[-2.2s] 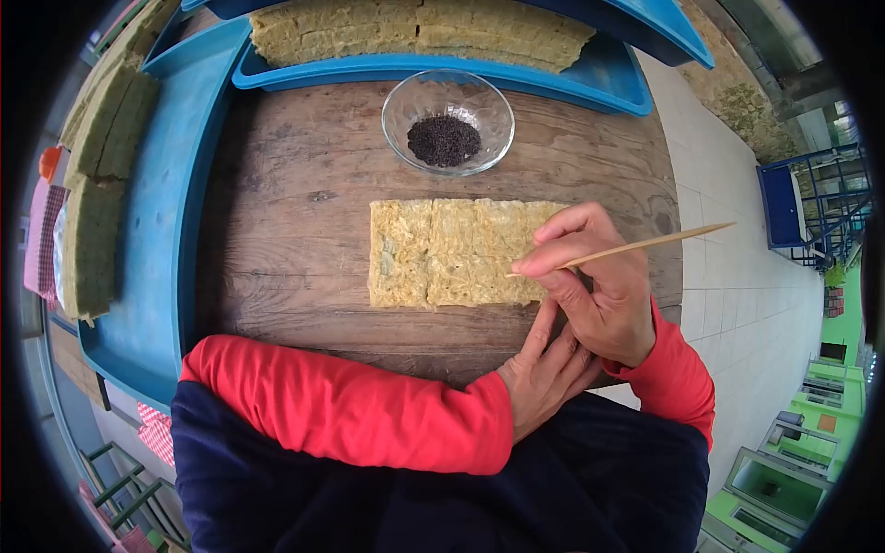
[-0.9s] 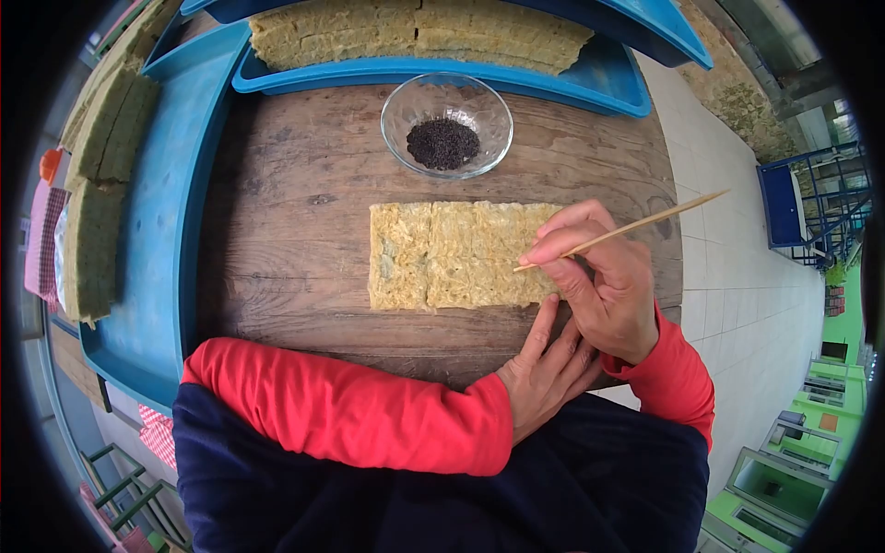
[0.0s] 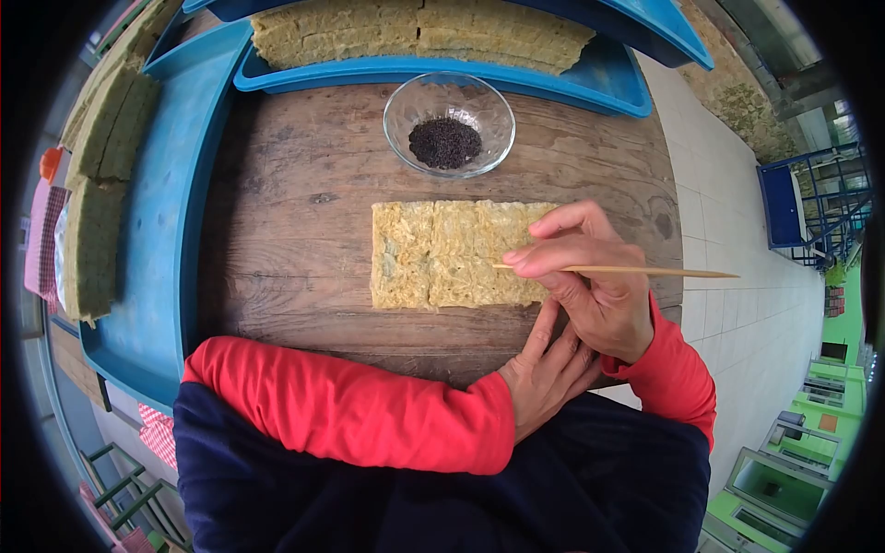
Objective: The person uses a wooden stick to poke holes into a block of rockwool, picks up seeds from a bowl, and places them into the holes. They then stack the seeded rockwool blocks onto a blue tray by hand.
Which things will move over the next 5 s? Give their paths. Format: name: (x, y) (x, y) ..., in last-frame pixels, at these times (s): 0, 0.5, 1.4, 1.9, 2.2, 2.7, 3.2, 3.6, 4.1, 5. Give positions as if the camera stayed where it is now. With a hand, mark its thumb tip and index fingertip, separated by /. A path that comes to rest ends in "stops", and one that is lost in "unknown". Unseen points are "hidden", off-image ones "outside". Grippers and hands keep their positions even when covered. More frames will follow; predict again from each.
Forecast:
thin wooden stick: (617, 270) (500, 258) (510, 264) (692, 209) (660, 235) (631, 225) (622, 234) (622, 233) (619, 247) (621, 230)
right hand: (531, 275)/(523, 266) (524, 272)/(521, 261) (514, 270)/(525, 263) (653, 250)/(589, 270) (610, 209)/(578, 216) (538, 259)/(536, 251) (533, 263)/(530, 258) (533, 264)/(528, 256) (532, 270)/(527, 265) (535, 261)/(532, 257)

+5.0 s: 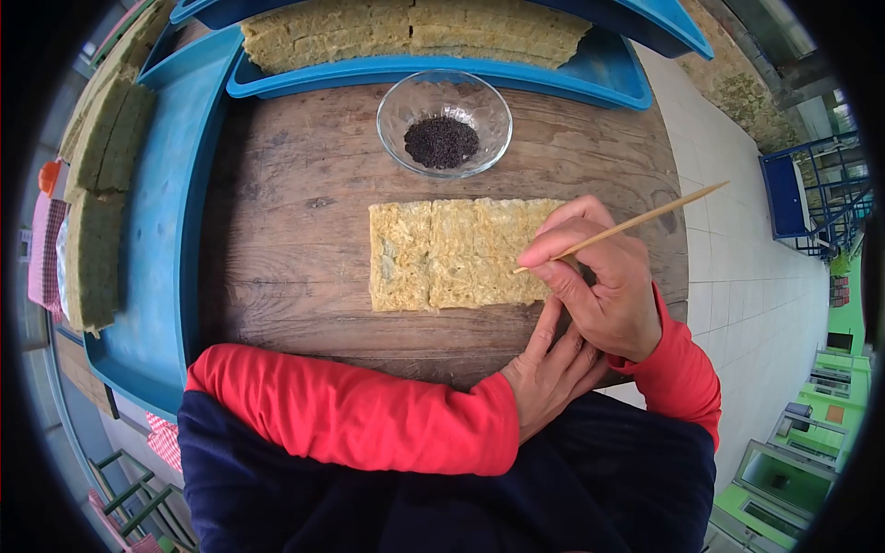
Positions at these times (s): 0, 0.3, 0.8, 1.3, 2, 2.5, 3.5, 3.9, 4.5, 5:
thin wooden stick: (622, 227) (615, 250) (615, 247) (620, 230) (622, 218) (622, 218) (622, 261) (617, 273) (601, 277) (576, 195)
right hand: (535, 261)/(531, 257) (531, 276)/(523, 271) (530, 271)/(524, 266) (533, 266)/(529, 262) (544, 267)/(536, 262) (541, 267)/(534, 262) (518, 291)/(504, 276) (513, 298)/(500, 283) (504, 302)/(498, 285) (491, 256)/(481, 249)

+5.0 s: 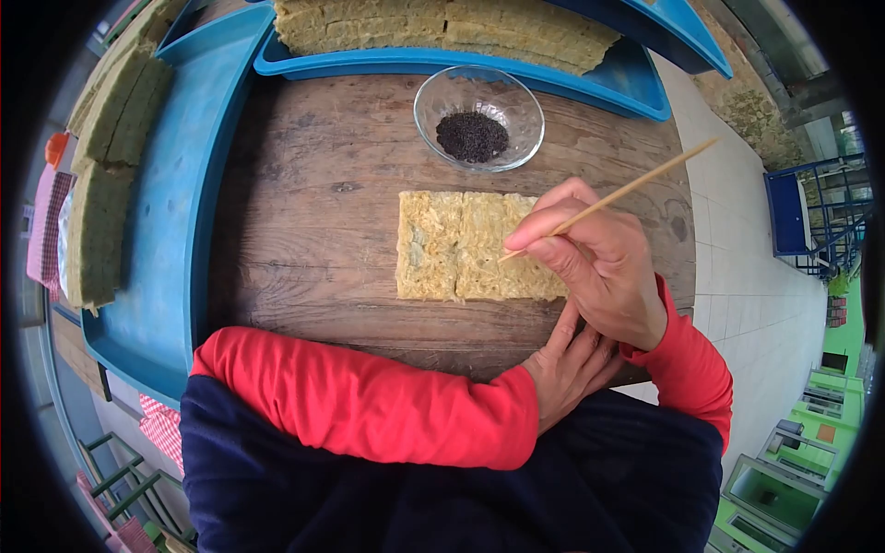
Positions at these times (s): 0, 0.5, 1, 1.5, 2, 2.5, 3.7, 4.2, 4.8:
thin wooden stick: (610, 198) (583, 192) (576, 205) (579, 210) (617, 224) (588, 234) (547, 160) (541, 193) (541, 237)
right hand: (527, 250)/(516, 243) (501, 254)/(492, 247) (492, 259)/(488, 249) (495, 260)/(490, 249) (505, 266)/(499, 255) (491, 283)/(485, 275) (459, 240)/(454, 235) (450, 254)/(447, 250) (448, 270)/(443, 263)

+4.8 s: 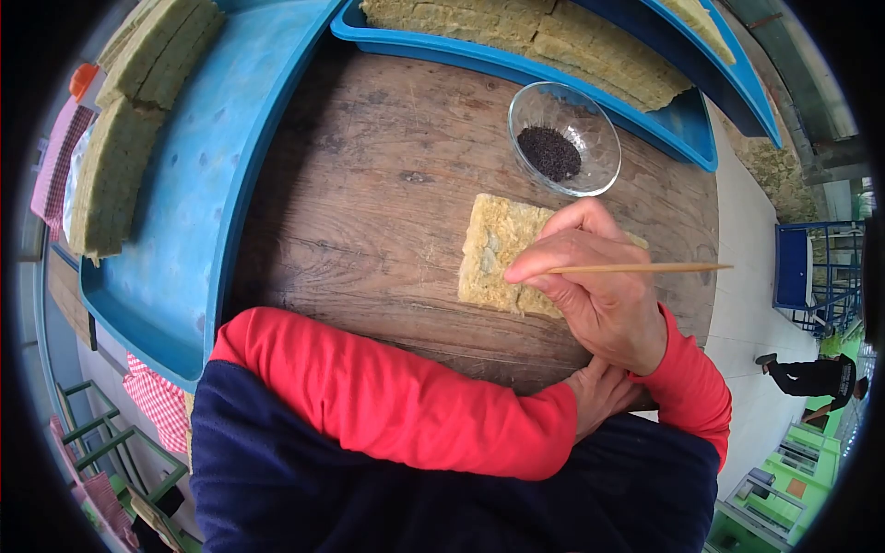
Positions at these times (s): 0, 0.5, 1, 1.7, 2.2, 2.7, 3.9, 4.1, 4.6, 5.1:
thin wooden stick: (619, 268) (634, 212) (623, 263) (610, 272) (614, 243) (723, 211) (656, 216) (664, 220) (656, 230) (649, 232)
small yellow rockwool block: (556, 263) (556, 263) (556, 263) (556, 263) (556, 263) (556, 263) (565, 270) (572, 275) (575, 284) (575, 284)
right hand: (524, 284)/(521, 276) (532, 267)/(526, 261) (509, 297)/(499, 280) (505, 295)/(494, 284) (509, 286)/(503, 277) (628, 244)/(603, 230) (651, 249)/(648, 246) (658, 259)/(658, 253) (653, 271)/(656, 264) (649, 264)/(649, 255)

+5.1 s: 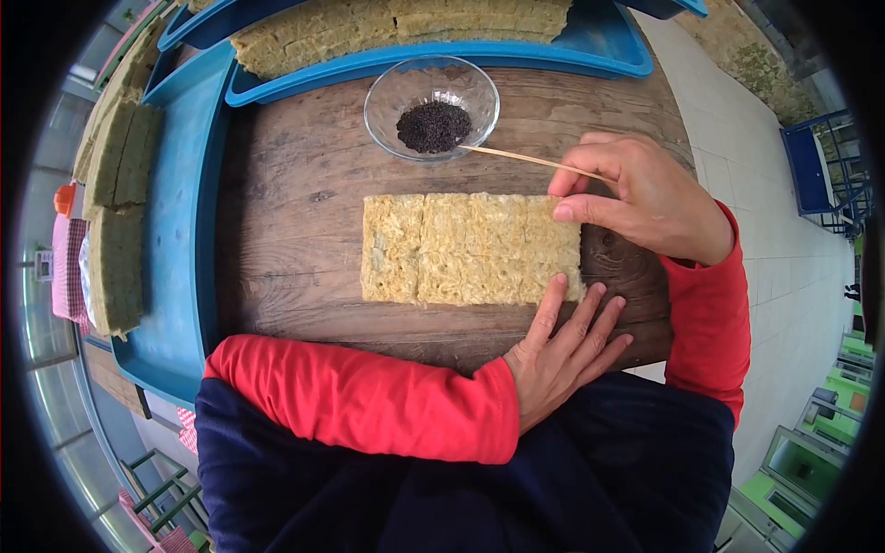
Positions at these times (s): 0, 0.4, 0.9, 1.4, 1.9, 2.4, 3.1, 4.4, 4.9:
thin wooden stick: (560, 166) (623, 112) (710, 192) (645, 171) (591, 174) (590, 179) (620, 179) (409, 94) (395, 225)
left hand: (578, 371)/(627, 334) (574, 378)/(626, 343) (563, 380)/(617, 341) stops
right hand: (566, 202)/(574, 191) (648, 145)/(604, 108) (679, 208)/(615, 189) (557, 235)/(543, 224) (525, 244)/(514, 234) (525, 244)/(514, 237) (531, 244)/(524, 239) (422, 105)/(437, 104) (399, 225)/(398, 211)

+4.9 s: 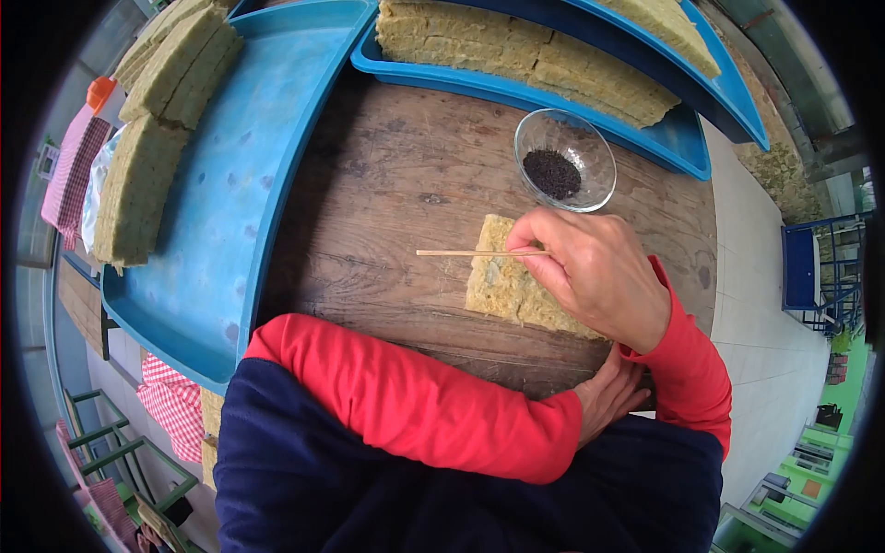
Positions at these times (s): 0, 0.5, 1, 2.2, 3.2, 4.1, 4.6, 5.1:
thin wooden stick: (523, 253) (535, 235) (536, 238) (574, 256) (614, 199) (607, 260) (597, 278) (620, 255)
right hand: (526, 254)/(530, 242) (538, 242)/(541, 232) (546, 238)/(545, 227) (567, 260)/(567, 251) (604, 214)/(601, 209) (613, 256)/(616, 247) (600, 277)/(598, 267) (617, 257)/(619, 251)

